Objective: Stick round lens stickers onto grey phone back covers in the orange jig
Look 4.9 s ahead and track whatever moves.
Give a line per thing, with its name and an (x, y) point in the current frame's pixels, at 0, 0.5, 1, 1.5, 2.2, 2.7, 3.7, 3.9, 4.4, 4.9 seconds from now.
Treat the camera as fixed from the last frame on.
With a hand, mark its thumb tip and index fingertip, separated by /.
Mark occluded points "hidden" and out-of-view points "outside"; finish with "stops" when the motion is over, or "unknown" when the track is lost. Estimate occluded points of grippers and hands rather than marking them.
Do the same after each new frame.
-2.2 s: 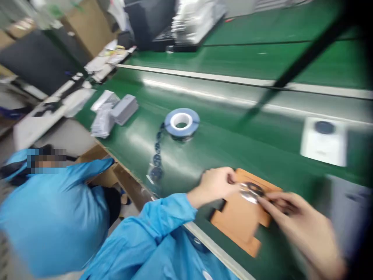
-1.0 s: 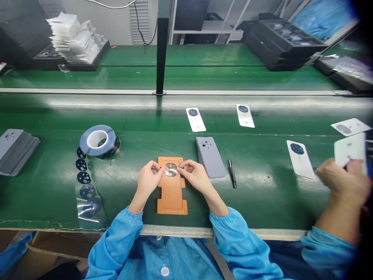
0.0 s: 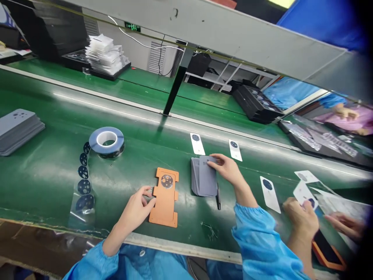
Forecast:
grey phone back cover: (208, 176) (168, 193) (166, 194) (165, 194) (165, 195) (149, 186) (196, 143) stops
round black lens sticker: (167, 181) hidden hidden hidden hidden (148, 172) (194, 137) stops
round black lens sticker: hidden hidden hidden hidden hidden hidden (124, 178) (130, 179) (159, 187) (167, 180)
clear strip of lens stickers: (84, 180) (84, 180) (84, 180) (84, 180) (84, 180) (84, 180) (117, 176) (122, 175) (96, 173) (82, 160)
left hand: (154, 198)/(152, 189) (156, 196)/(155, 189) (160, 206)/(156, 189) (159, 207)/(156, 189) (155, 194)/(155, 189) (147, 188)/(146, 182) (125, 180)/(125, 177) (132, 180)/(131, 179) (122, 182)/(110, 177) (161, 178)/(157, 178)
right hand: (208, 163)/(209, 157) (174, 178)/(174, 173) (174, 180)/(171, 173) (161, 194)/(161, 181) (174, 206)/(172, 190) (159, 198)/(157, 182) (144, 176)/(141, 173) (133, 190)/(129, 185) (164, 186)/(165, 189) (173, 181)/(174, 178)

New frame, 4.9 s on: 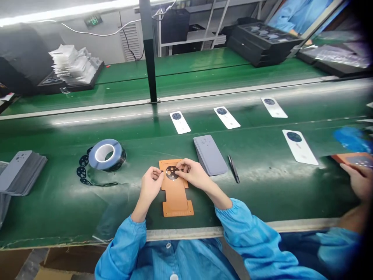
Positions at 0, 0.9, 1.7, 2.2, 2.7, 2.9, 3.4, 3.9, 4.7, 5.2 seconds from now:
grey phone back cover: (210, 155) (210, 155) (213, 156) (213, 151) (174, 187) (174, 188) (175, 190) (174, 188) (177, 192) (177, 188)
left hand: (164, 174)/(161, 174) (166, 173)/(161, 175) (163, 177)/(162, 177) (162, 175)/(161, 177) (169, 184)/(160, 186) (171, 190)/(159, 188) (170, 190)/(161, 189) (167, 184)/(162, 187) (165, 190)/(164, 182) (167, 186)/(165, 176)
right hand: (177, 172)/(178, 169) (181, 171)/(182, 169) (209, 146)/(205, 134) (211, 138)/(210, 129) (172, 172)/(171, 164) (175, 173)/(171, 165) (172, 184)/(163, 173) (180, 189)/(176, 179) (183, 182)/(184, 174) (183, 185)/(181, 176)

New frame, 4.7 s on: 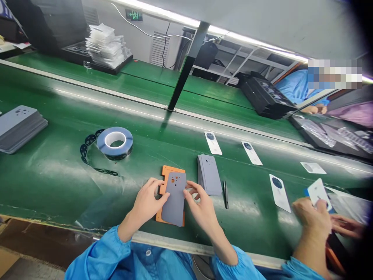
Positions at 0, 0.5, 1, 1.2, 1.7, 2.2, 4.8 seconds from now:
grey phone back cover: (174, 198) (174, 195) (176, 194) (177, 194) (187, 198) (197, 203) (193, 132)
left hand: (166, 193)/(165, 185) (166, 190)/(167, 179) (169, 187)/(167, 177) (169, 180)/(166, 173) (178, 183)/(177, 186) (179, 189)/(175, 190) unknown
right hand: (185, 191)/(185, 184) (181, 193)/(181, 185) (182, 194)/(184, 187) (182, 194)/(185, 186) (185, 196)/(188, 184) (191, 196)/(184, 195) (233, 179)/(229, 177)

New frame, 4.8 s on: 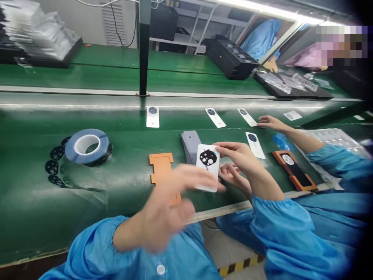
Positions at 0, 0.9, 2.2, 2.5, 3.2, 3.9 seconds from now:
grey phone back cover with white inner side: (207, 167) (169, 188) (138, 162) (139, 164) (141, 168) (142, 169)
round black lens sticker: (208, 158) (170, 175) (175, 168) (170, 164) (160, 165) (161, 165)
right hand: (213, 148)/(210, 147) (178, 173)/(172, 167) (183, 166)/(182, 159) (178, 166)/(172, 161) (164, 170)/(162, 163) (164, 170)/(163, 163)

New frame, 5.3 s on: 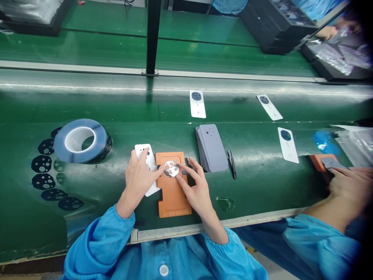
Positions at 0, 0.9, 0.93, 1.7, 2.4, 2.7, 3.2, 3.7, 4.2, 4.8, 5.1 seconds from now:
right hand: (178, 175)/(179, 166) (179, 170)/(177, 164) (179, 170)/(177, 164) (179, 169)/(176, 163) (180, 168)/(174, 161) (180, 167)/(175, 161) (180, 168)/(174, 161) (182, 164)/(178, 158) (180, 172)/(177, 162) (178, 167)/(172, 159) (178, 167)/(172, 158)

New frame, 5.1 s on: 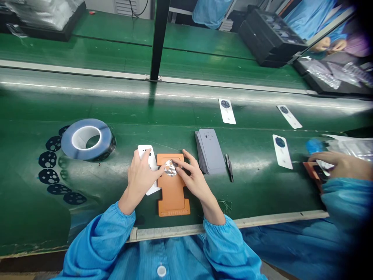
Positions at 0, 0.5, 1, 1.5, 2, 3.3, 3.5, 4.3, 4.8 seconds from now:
grey phone back cover with white inner side: (150, 170) (149, 169) (149, 169) (148, 170) (187, 199) (176, 185) (173, 186) (172, 180) (173, 184)
left hand: (162, 165)/(150, 149) (162, 165)/(150, 149) (162, 165)/(150, 149) (152, 160)/(146, 149) (179, 181)/(165, 158) (172, 194)/(167, 177) (170, 193)/(163, 168) (171, 192)/(174, 162) (169, 189)/(171, 165)
right hand: (178, 168)/(173, 159) (179, 167)/(181, 154) (179, 174)/(183, 153) (181, 182)/(186, 159) (206, 199)/(191, 188) (188, 188)/(187, 168) (179, 185)/(173, 165) (175, 180)/(170, 162) (178, 184)/(175, 167)

